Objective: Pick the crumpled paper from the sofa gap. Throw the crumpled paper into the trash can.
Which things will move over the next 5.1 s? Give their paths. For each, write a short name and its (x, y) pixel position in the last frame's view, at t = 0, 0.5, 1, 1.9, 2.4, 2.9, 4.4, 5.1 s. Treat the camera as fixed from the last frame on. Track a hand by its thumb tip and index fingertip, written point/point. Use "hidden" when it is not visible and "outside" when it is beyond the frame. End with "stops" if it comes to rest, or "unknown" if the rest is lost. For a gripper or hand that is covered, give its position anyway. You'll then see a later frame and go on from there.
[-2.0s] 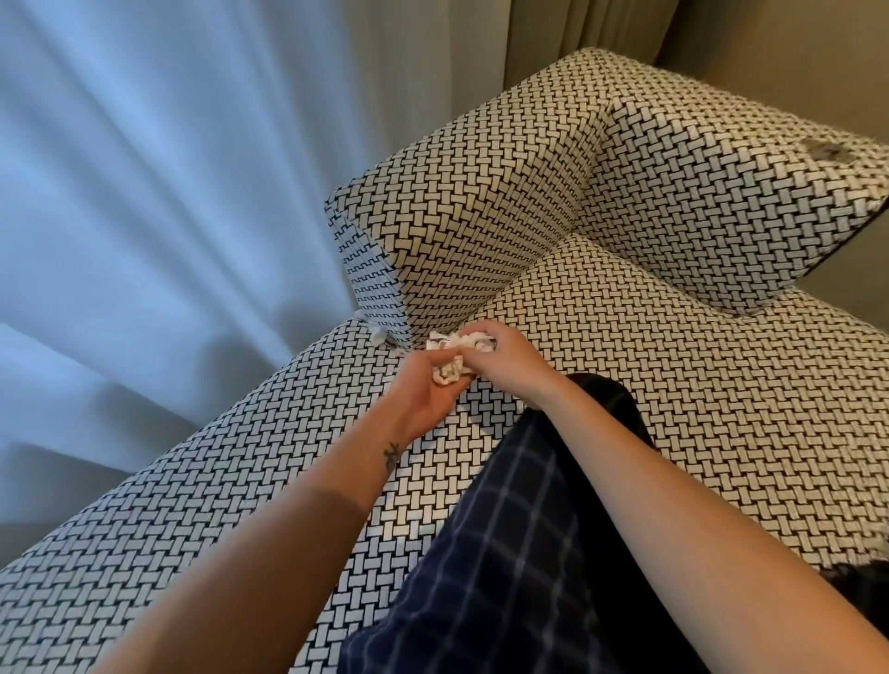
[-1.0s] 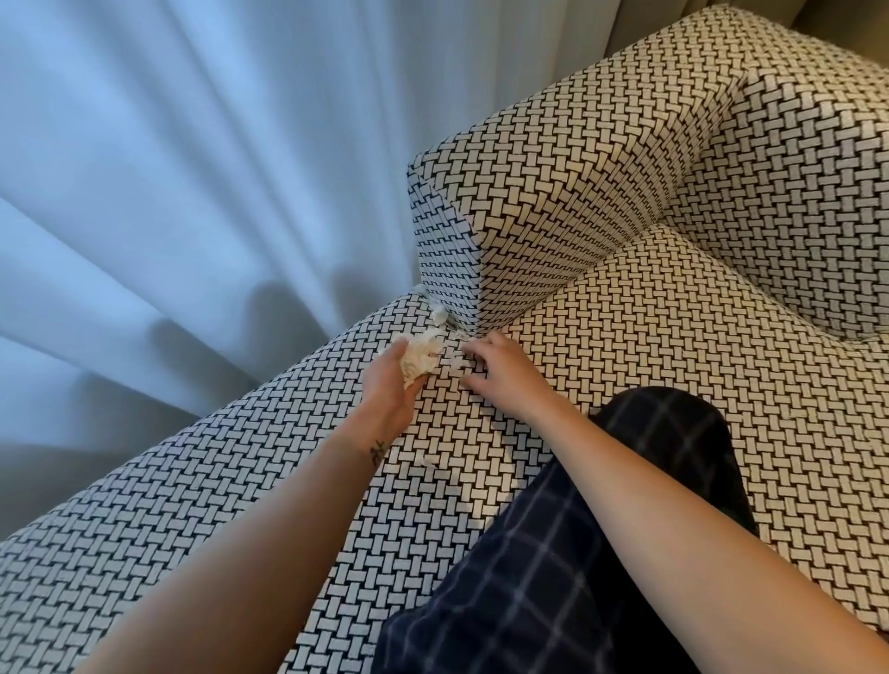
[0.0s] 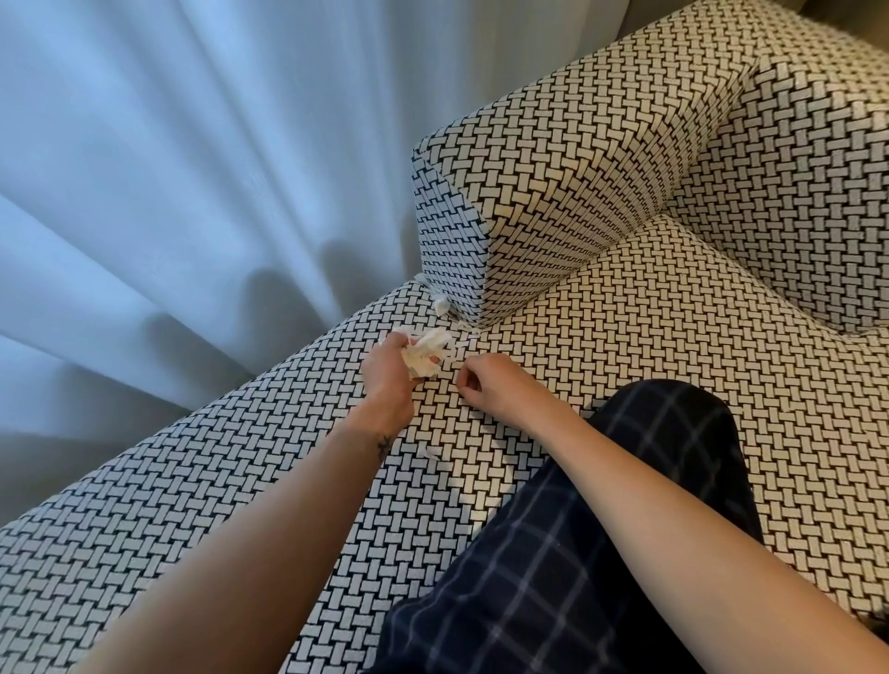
crumpled white paper wad: (425, 353) (439, 381) (442, 396) (429, 385) (437, 386) (611, 319) outside outside
left hand: (408, 342)/(416, 344) (430, 352)/(449, 363) (431, 367)/(459, 371) (417, 370)/(427, 372) (436, 369)/(454, 376) (613, 304)/(641, 314) outside outside
right hand: (462, 388)/(459, 388) (439, 360)/(443, 360) (430, 378)/(432, 372) (424, 463)/(431, 452) (446, 394)/(451, 392) (626, 335)/(646, 327) outside outside

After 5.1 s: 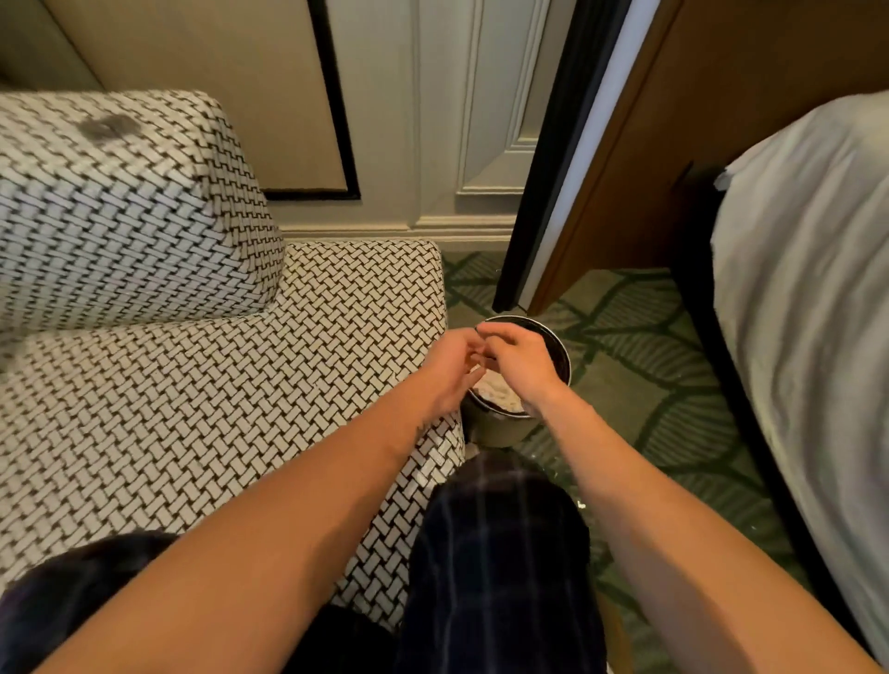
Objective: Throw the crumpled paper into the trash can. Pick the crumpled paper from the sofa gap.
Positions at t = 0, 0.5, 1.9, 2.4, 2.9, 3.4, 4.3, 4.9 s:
left hand: (484, 355)/(489, 344) (115, 430)/(192, 408) outside outside outside outside outside outside
right hand: (489, 347)/(473, 333) (176, 427)/(155, 417) outside outside outside outside outside outside

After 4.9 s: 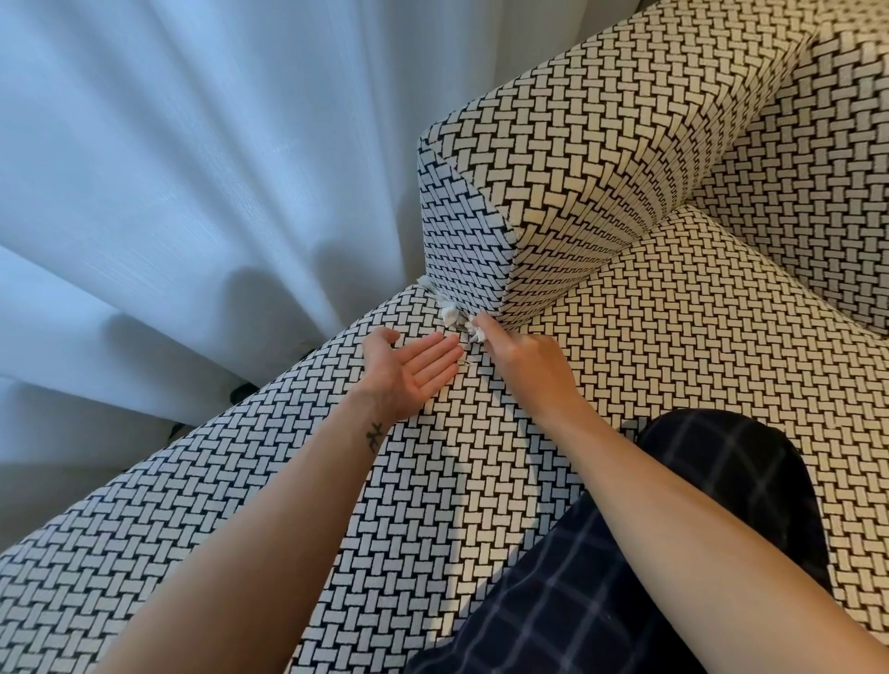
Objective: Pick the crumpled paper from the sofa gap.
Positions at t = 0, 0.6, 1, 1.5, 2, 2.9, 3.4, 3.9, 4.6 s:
torn white paper scraps: (475, 331) (423, 359) (421, 354) (426, 355) (416, 372) (418, 359) (412, 368) (398, 379) (400, 376)
left hand: (402, 337)/(445, 344) (416, 335)/(445, 339) (429, 345)/(449, 345) (424, 336)/(442, 342) (429, 336)/(455, 342) (424, 342)/(450, 339) (414, 349)/(446, 352) (399, 353)/(428, 350) (408, 353)/(428, 338)
right hand: (489, 345)/(480, 320) (423, 372)/(415, 360) (417, 372)/(416, 355) (459, 362)/(458, 339) (414, 367)/(406, 354) (472, 364)/(463, 359) (473, 373)/(495, 335) (459, 370)/(455, 364) (405, 364)/(400, 354)

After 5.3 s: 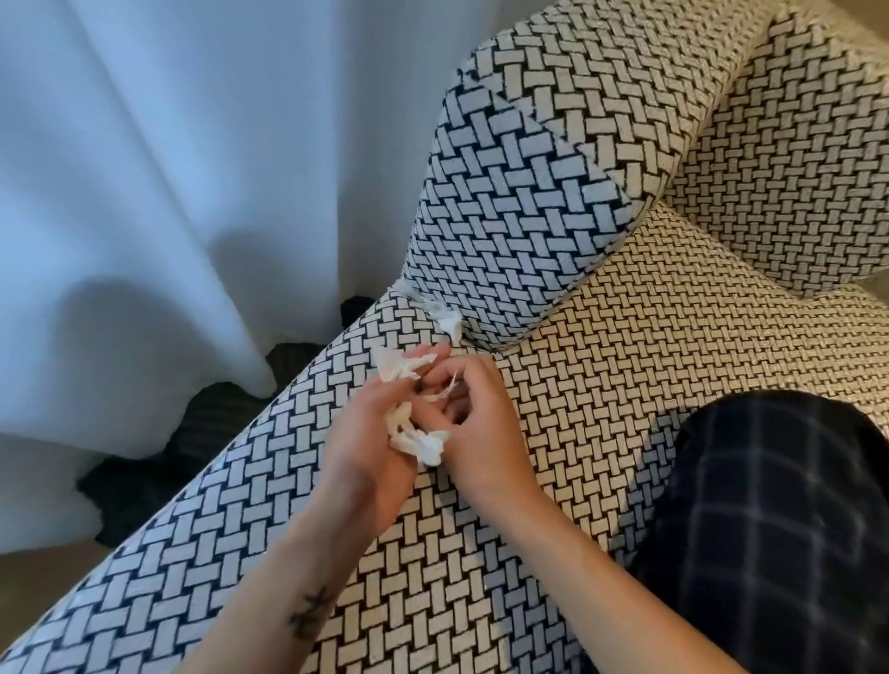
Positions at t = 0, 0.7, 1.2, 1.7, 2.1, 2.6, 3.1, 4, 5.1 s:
torn white paper scraps: (410, 410) (383, 403) (386, 402) (386, 404) (379, 403) (367, 396) (361, 393) (377, 331) (374, 339)
left hand: (414, 381)/(440, 352) (400, 378)/(403, 336) (399, 379)/(408, 341) (397, 381)/(410, 345) (391, 376)/(406, 338) (377, 370)/(390, 331) (371, 371)/(385, 334) (387, 309)/(398, 282) (383, 317)/(399, 292)
right hand: (406, 395)/(425, 382) (465, 334)/(465, 352) (466, 336)/(469, 347) (455, 322)/(456, 356) (436, 314)/(444, 355) (440, 323)/(439, 352) (435, 325)/(438, 332) (438, 317)/(428, 324) (441, 350)/(433, 358)

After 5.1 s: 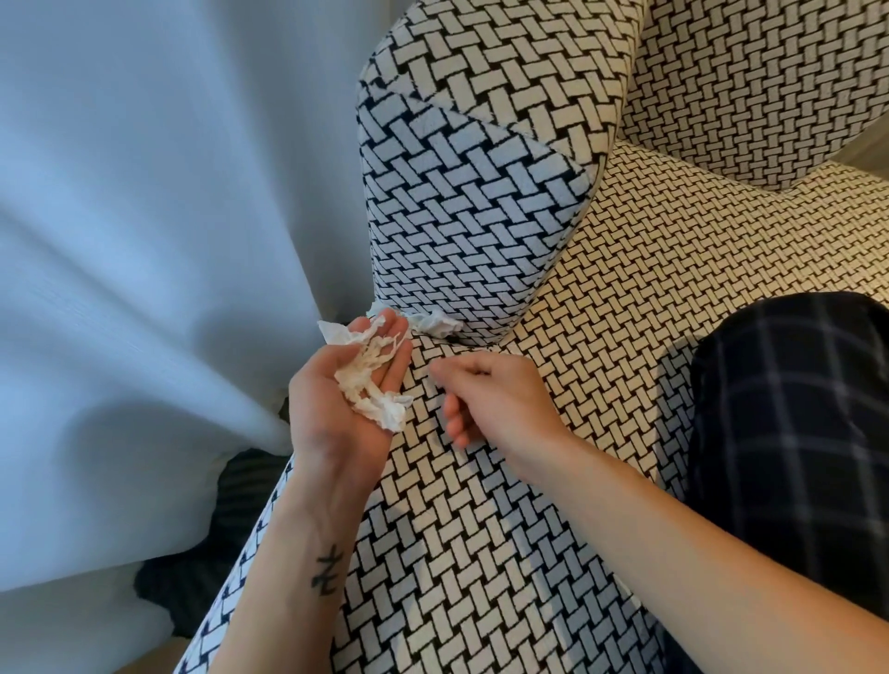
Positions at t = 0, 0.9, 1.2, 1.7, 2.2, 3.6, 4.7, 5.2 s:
torn white paper scraps: (365, 375) (368, 376) (361, 378) (355, 376) (375, 382) (346, 370) stops
crumpled white tissue piece: (432, 322) (432, 322) (432, 322) (432, 316) (429, 366) (395, 347) (380, 343) (389, 345)
left hand: (368, 351)/(376, 320) (368, 351)/(379, 320) (363, 349)/(372, 318) (356, 351)/(362, 320) (379, 349)/(398, 315) (345, 354)/(328, 317) (344, 359)/(323, 324) (344, 357)/(325, 325)
right hand: (435, 365)/(431, 376) (450, 341)/(446, 329) (416, 315)/(438, 349) (448, 321)/(448, 365) (434, 376)/(435, 361) (428, 354)/(443, 365) (434, 336)/(425, 344) (429, 310)/(435, 340)

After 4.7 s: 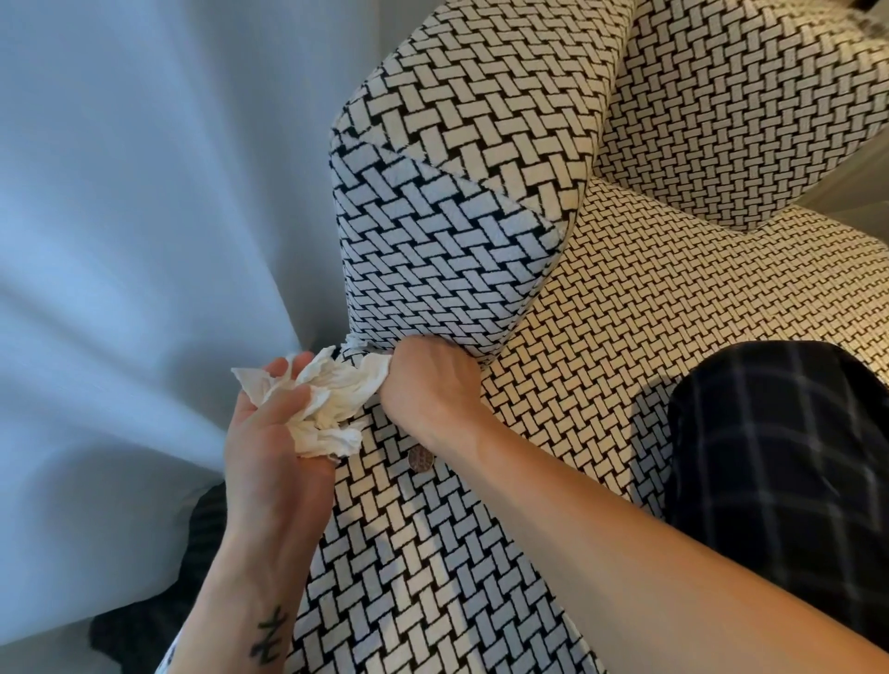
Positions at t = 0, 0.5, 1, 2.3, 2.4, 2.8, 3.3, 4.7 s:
right hand: (409, 373)/(399, 381) (405, 346)/(410, 376) (410, 360)/(410, 396) (382, 350)/(398, 377) (390, 354)/(404, 376) (401, 360)/(405, 377) (396, 355)/(407, 368) (382, 344)/(403, 378)

